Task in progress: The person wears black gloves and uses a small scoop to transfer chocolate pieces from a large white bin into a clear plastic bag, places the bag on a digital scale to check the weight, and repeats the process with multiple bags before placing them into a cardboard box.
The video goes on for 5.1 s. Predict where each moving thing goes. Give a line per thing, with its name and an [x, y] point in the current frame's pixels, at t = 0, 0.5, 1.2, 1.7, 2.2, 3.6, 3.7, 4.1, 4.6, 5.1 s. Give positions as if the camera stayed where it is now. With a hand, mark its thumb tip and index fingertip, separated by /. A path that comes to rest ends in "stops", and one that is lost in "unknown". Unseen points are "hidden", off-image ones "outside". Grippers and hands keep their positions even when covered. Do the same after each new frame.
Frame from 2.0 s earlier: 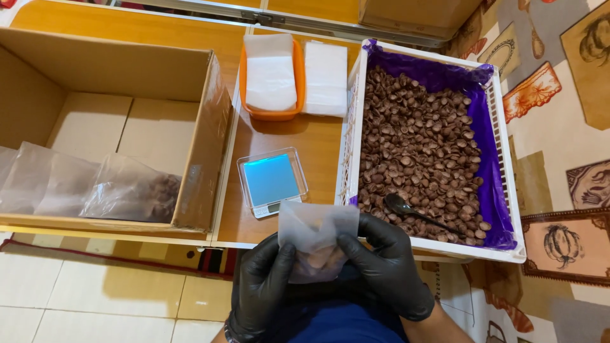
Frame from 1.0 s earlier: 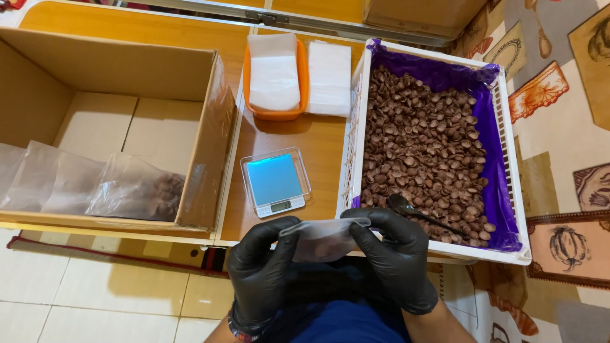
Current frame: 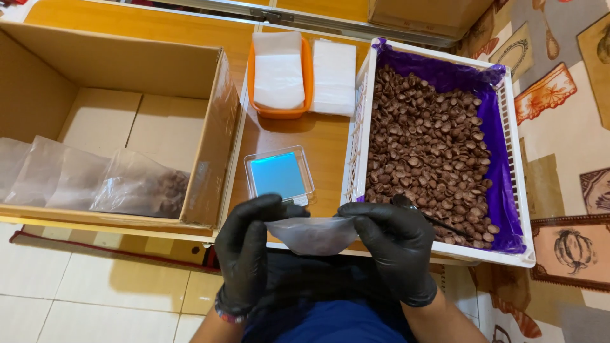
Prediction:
clear plastic bag of chocolate pieces: [315, 235] [308, 226] [306, 233] [312, 234] [306, 233] [106, 184] [112, 184] [134, 193] [167, 210] [167, 216]
clear plastic bag of chocolate pieces: [142, 186] [142, 186] [142, 186] [142, 186] [142, 186] [141, 184] [140, 185] [120, 179] stops
left hand: [261, 222]/[275, 198] [313, 257]/[305, 220] [310, 256]/[303, 227] [314, 268]/[309, 235] [308, 268]/[305, 236] [132, 175]/[108, 184] [117, 178]/[108, 183] [91, 167]/[77, 182] [105, 172]/[94, 179] [95, 175]/[91, 179]
right hand: [358, 215]/[347, 213] [326, 179]/[319, 147] [281, 199]/[282, 194] [277, 187]/[299, 184] [268, 182]/[294, 178] [73, 181]/[78, 129] [86, 187]/[87, 132] [114, 221]/[129, 165] [122, 192]/[129, 185] [111, 222]/[129, 199]

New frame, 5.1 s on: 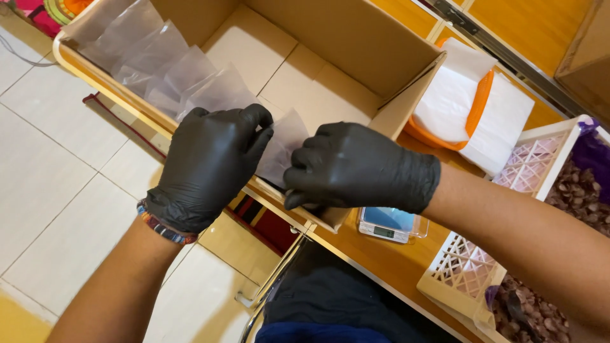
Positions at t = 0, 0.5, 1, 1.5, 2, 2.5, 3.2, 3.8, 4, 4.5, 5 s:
clear plastic bag of chocolate pieces: [313, 207] [323, 176] stops
empty clear plastic bag: [454, 91] [454, 91] [454, 91] [454, 91] [454, 91] [454, 91] [454, 91] [454, 91] [460, 91] [472, 91] outside
left hand: [267, 129]/[260, 131] [346, 194]/[311, 161] [295, 163]/[271, 158] [253, 113]/[222, 98] [255, 113]/[244, 90] [427, 225]/[440, 211] [455, 212]/[445, 227] [472, 152]/[489, 134] [458, 145]/[465, 124] [473, 130]/[463, 138] outside
right hand: [279, 198]/[303, 181] [360, 156]/[330, 137] [345, 156]/[323, 135] [318, 132]/[305, 104] [340, 147]/[325, 118] [498, 232]/[483, 201] [570, 337]/[571, 319] [554, 340]/[556, 318] [548, 342]/[550, 321] outside/[546, 324] outside

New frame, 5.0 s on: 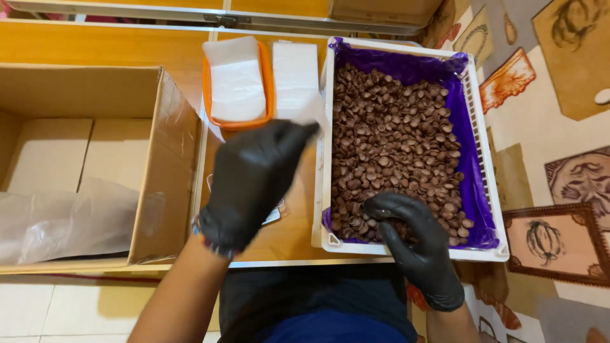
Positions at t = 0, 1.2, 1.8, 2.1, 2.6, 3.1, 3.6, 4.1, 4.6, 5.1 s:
empty clear plastic bag: [307, 119] [360, 251] [350, 249] [348, 246] [352, 241] [355, 260] [338, 245] [377, 244] [376, 216] [383, 214]
left hand: [299, 132]/[315, 125] [309, 218]/[308, 222] [301, 236]/[300, 228] [298, 235]/[295, 232] [291, 235]/[296, 213] [330, 266]/[328, 258] [317, 255]/[315, 250] [349, 232]/[358, 223] [367, 203]/[377, 195] [366, 204]/[379, 196]
right hand: [381, 222]/[376, 204] [404, 248]/[410, 252] [400, 240]/[405, 237] [404, 235]/[401, 234] [404, 233]/[404, 225] [394, 263]/[383, 213] [361, 264]/[370, 230] [380, 239]/[380, 228] [421, 238]/[437, 201] [386, 248]/[412, 207]

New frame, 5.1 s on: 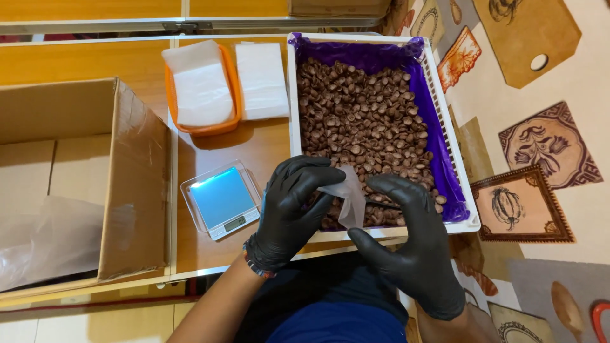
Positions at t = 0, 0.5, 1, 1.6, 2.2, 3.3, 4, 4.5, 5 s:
empty clear plastic bag: [349, 195] [351, 195] [364, 185] [340, 195] [346, 198] [339, 205] [346, 225] [346, 225] [337, 201]
left hand: [329, 187]/[339, 177] [343, 191]/[345, 177] [331, 178]/[357, 173] [361, 240]/[346, 217] [326, 229]/[329, 216] [320, 234]/[321, 234] [324, 250]/[320, 265] [329, 245]/[319, 267] [320, 214]/[312, 236]
right hand: [353, 228]/[372, 184] [352, 219]/[360, 184] [405, 194]/[395, 178] [373, 219]/[364, 207] [378, 222]/[381, 214] [370, 235]/[369, 229] [399, 251]/[395, 259] [390, 253]/[384, 258] [368, 229]/[384, 201]

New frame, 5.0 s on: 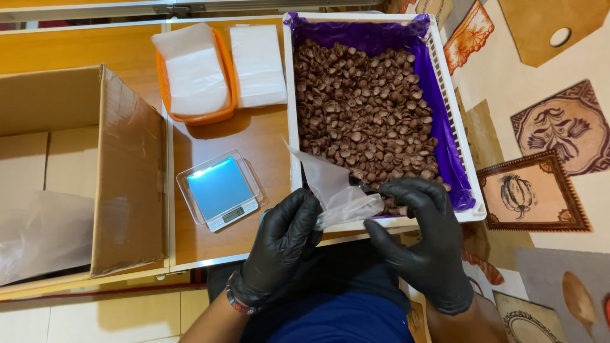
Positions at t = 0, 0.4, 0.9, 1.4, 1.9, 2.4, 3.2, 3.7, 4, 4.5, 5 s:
empty clear plastic bag: [335, 191] [339, 195] [333, 193] [339, 203] [330, 186] [328, 186] [344, 183] [339, 193] [332, 189] [327, 189] [321, 191]
left hand: [318, 204]/[309, 227] [330, 214]/[329, 233] [323, 201]/[306, 228] [327, 228]/[314, 239] [313, 204]/[313, 221] [319, 210]/[320, 223] [302, 201]/[303, 185] [319, 214]/[321, 224] [327, 226]/[326, 222] [327, 226]/[325, 232] [329, 233]/[322, 228]
right hand: [368, 219]/[385, 189] [372, 209]/[378, 193] [365, 226]/[365, 194] [366, 225]/[369, 236] [365, 217]/[379, 195] [373, 200]/[378, 190] [384, 210]/[394, 211] [380, 212]/[395, 205] [384, 212]/[394, 207] [384, 217]/[389, 206] [380, 220]/[388, 208]

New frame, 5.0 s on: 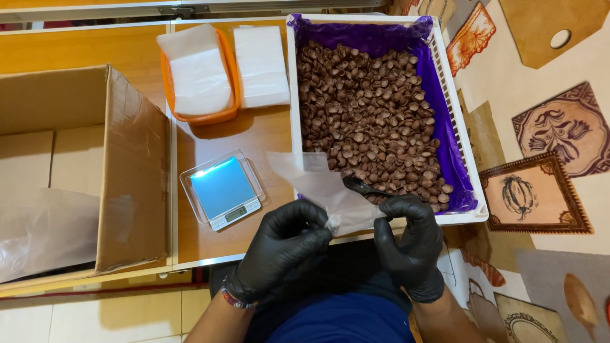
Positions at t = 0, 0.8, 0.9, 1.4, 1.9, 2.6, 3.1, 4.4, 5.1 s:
empty clear plastic bag: [324, 191] [297, 205] [309, 205] [322, 249] [330, 274] [334, 254] [351, 273] [333, 270] [335, 280]
left hand: [331, 232]/[325, 227] [334, 235]/[332, 236] [330, 232]/[330, 236] [291, 232]/[303, 237] [332, 246]/[347, 220] [336, 226]/[330, 216] [337, 238]/[350, 232] [322, 230]/[322, 237] [332, 242]/[331, 237]
right hand: [382, 220]/[390, 208] [362, 232]/[368, 225] [358, 221]/[362, 211] [374, 245]/[381, 244] [379, 248]/[371, 239] [359, 231]/[360, 229] [371, 247]/[361, 241] [365, 249]/[365, 240] [361, 239]/[363, 243]

